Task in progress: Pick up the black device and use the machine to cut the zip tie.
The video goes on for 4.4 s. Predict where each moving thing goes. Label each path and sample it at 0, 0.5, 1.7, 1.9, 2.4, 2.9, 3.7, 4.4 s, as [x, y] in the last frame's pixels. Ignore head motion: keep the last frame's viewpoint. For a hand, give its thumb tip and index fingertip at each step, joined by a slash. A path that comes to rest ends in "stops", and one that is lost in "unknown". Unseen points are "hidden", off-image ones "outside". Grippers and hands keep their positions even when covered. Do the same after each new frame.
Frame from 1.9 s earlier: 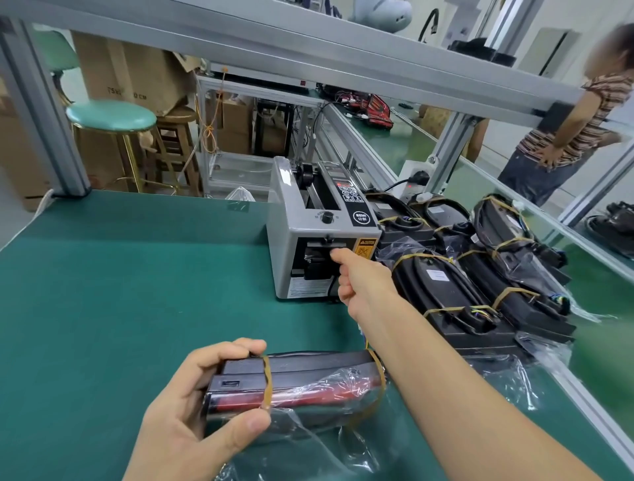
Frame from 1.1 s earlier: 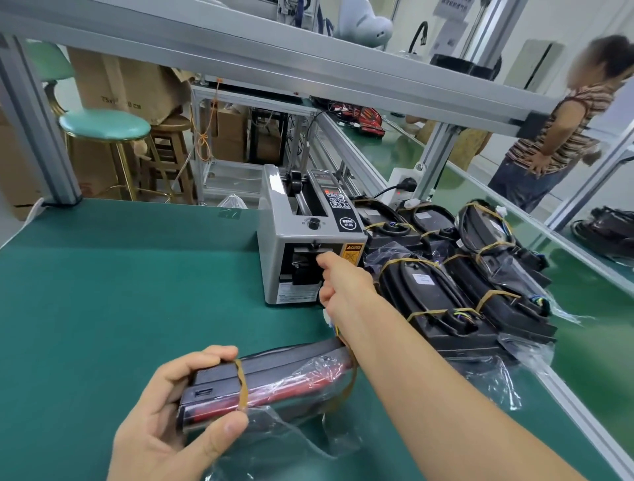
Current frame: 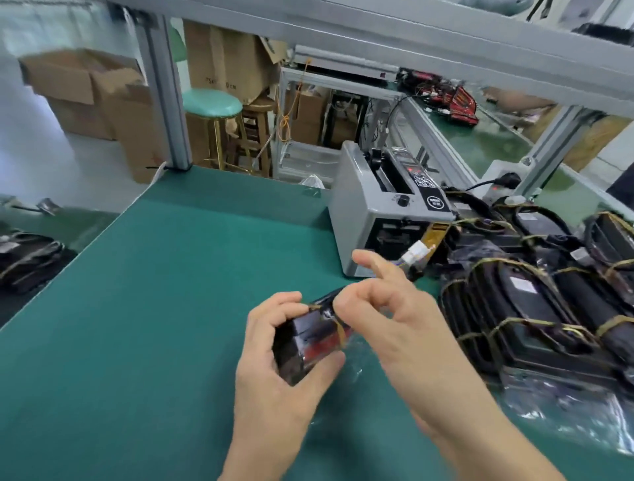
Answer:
black and red tail light in plastic wrap: [315, 335] [321, 339] [324, 331] [320, 330] [327, 326] [325, 331] [334, 321] [318, 338]
small piece of black tape: [328, 311] [324, 342] [320, 337] [312, 341] hidden hidden hidden hidden
left hand: [351, 364]/[320, 309] [342, 371]/[305, 328] [336, 364]/[289, 334] [336, 363]/[293, 337] [331, 361]/[317, 344] [327, 355]/[306, 320] [318, 354]/[296, 312] [320, 377]/[296, 309]
right hand: [334, 305]/[334, 334] [327, 333]/[320, 344] [330, 334]/[321, 342] [321, 338]/[312, 341] [309, 338]/[314, 340] [315, 308]/[340, 323] [324, 324]/[318, 310] [355, 312]/[354, 301]

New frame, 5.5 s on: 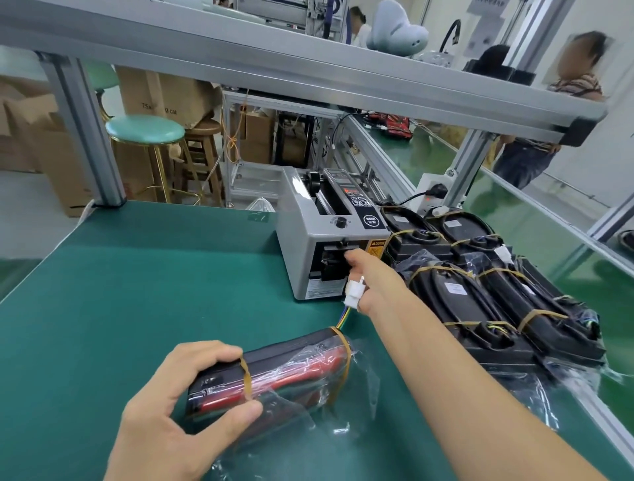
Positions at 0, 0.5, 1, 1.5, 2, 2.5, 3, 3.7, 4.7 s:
black and red tail light in plastic wrap: [271, 382] [275, 379] [282, 375] [285, 376] [293, 384] [317, 367] [308, 378] [321, 419] [299, 418]
small piece of black tape: hidden hidden hidden [385, 253] [352, 305] [350, 330] [353, 320] [380, 352] [365, 367]
left hand: [269, 420]/[252, 361] [283, 422]/[271, 356] [285, 419]/[274, 342] [293, 410]/[276, 355] [281, 430]/[291, 374] [311, 343]/[318, 367] [347, 377]/[326, 359] [351, 398]/[368, 392] [305, 409]/[292, 419]
right hand: [338, 258]/[340, 261] [368, 260]/[362, 263] [343, 254]/[351, 258] [381, 251]/[384, 261] [354, 299]/[358, 316] [352, 328]/[350, 341] [361, 309]/[352, 322] [388, 349]/[380, 362] [374, 367]/[364, 376]

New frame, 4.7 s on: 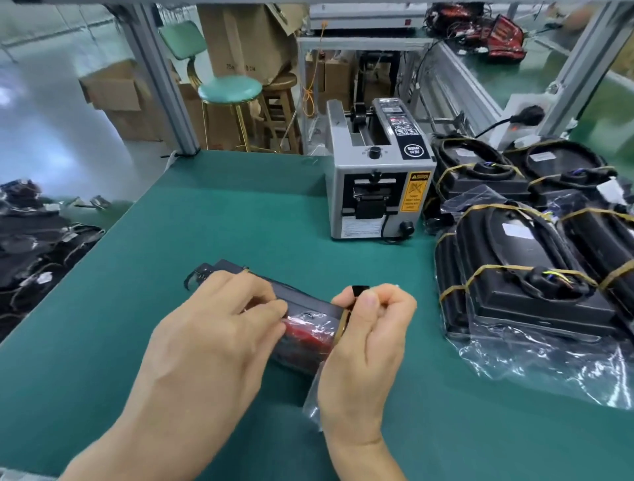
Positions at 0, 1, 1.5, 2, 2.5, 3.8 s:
black and red tail light in plastic wrap: [282, 322] [251, 312] [234, 309] [233, 305] [229, 293] [229, 346]
small piece of black tape: [360, 291] [316, 294] [313, 287] [314, 274] [313, 256] [304, 268]
left hand: [281, 312]/[280, 323] [285, 339]/[276, 321] [291, 299]/[286, 317] [269, 309]/[274, 292] [252, 356]/[277, 352] [292, 307]/[257, 311]
right hand: [370, 292]/[356, 298] [325, 299]/[313, 298] [324, 290]/[313, 297] [323, 277]/[315, 281] [324, 257]/[311, 267] [313, 265]/[305, 278]

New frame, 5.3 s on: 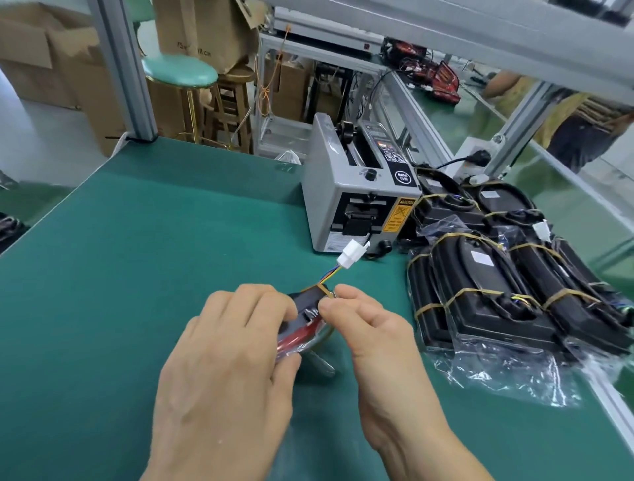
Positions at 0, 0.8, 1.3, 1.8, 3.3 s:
black and red tail light in plastic wrap: [287, 327] [287, 317] [296, 307] [329, 303] [253, 286]
left hand: [293, 378]/[293, 331] [295, 345]/[307, 329] [290, 339]/[302, 286] [283, 347]/[273, 263] [195, 326]/[196, 226]
right hand: [315, 305]/[309, 320] [327, 306]/[346, 291] [326, 283]/[329, 283] [323, 352]/[328, 293] [298, 331]/[292, 255]

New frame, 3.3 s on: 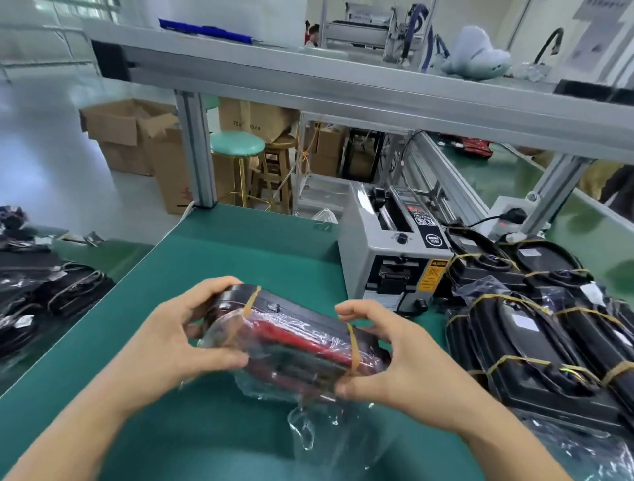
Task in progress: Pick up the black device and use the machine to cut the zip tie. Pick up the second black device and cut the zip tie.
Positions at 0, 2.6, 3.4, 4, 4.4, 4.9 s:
black and red tail light in plastic wrap: [295, 345] [218, 221] stops
black and red tail light in plastic wrap: [540, 355] [540, 355] [543, 347] [410, 428] [374, 428] [372, 401]
left hand: [245, 380]/[250, 290] [379, 287]/[383, 275] [554, 317]/[504, 282] [408, 448]/[398, 350] [373, 456]/[365, 360] [374, 393]/[364, 319]
right hand: [334, 390]/[328, 316] [614, 304]/[597, 279] [556, 344]/[564, 314] [467, 380]/[439, 360] [426, 307]/[434, 330] [383, 391]/[368, 337]

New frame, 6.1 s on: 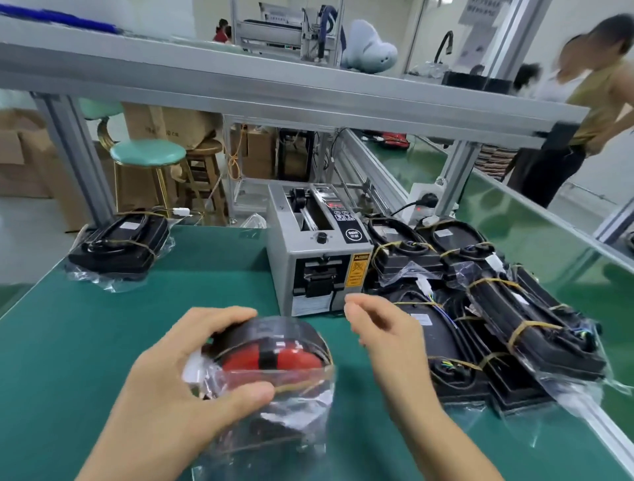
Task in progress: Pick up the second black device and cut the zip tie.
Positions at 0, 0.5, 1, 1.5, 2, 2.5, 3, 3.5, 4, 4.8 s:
black and red tail light in plastic wrap: [267, 382] [260, 372] [259, 375] [286, 387] [292, 403] [294, 399] [302, 403] [298, 401] [305, 391] [250, 381]
small piece of black tape: hidden hidden [321, 269] [309, 343] [307, 370] [308, 367] [311, 372] [309, 368] hidden hidden
left hand: [275, 414]/[268, 318] [274, 405]/[262, 311] [291, 406]/[263, 323] [312, 407]/[288, 346] [323, 414]/[292, 373] [324, 411]/[290, 375] [327, 407]/[317, 360] [322, 411]/[303, 364] [324, 398]/[323, 373] [230, 416]/[233, 322]
right hand: [347, 304]/[343, 304] [328, 271]/[330, 272] [319, 271]/[330, 279] [316, 342]/[301, 341] [319, 374]/[311, 379] [318, 372]/[307, 374] [317, 376]/[308, 381] [311, 378]/[307, 384] [312, 355]/[332, 325] [287, 407]/[275, 340]

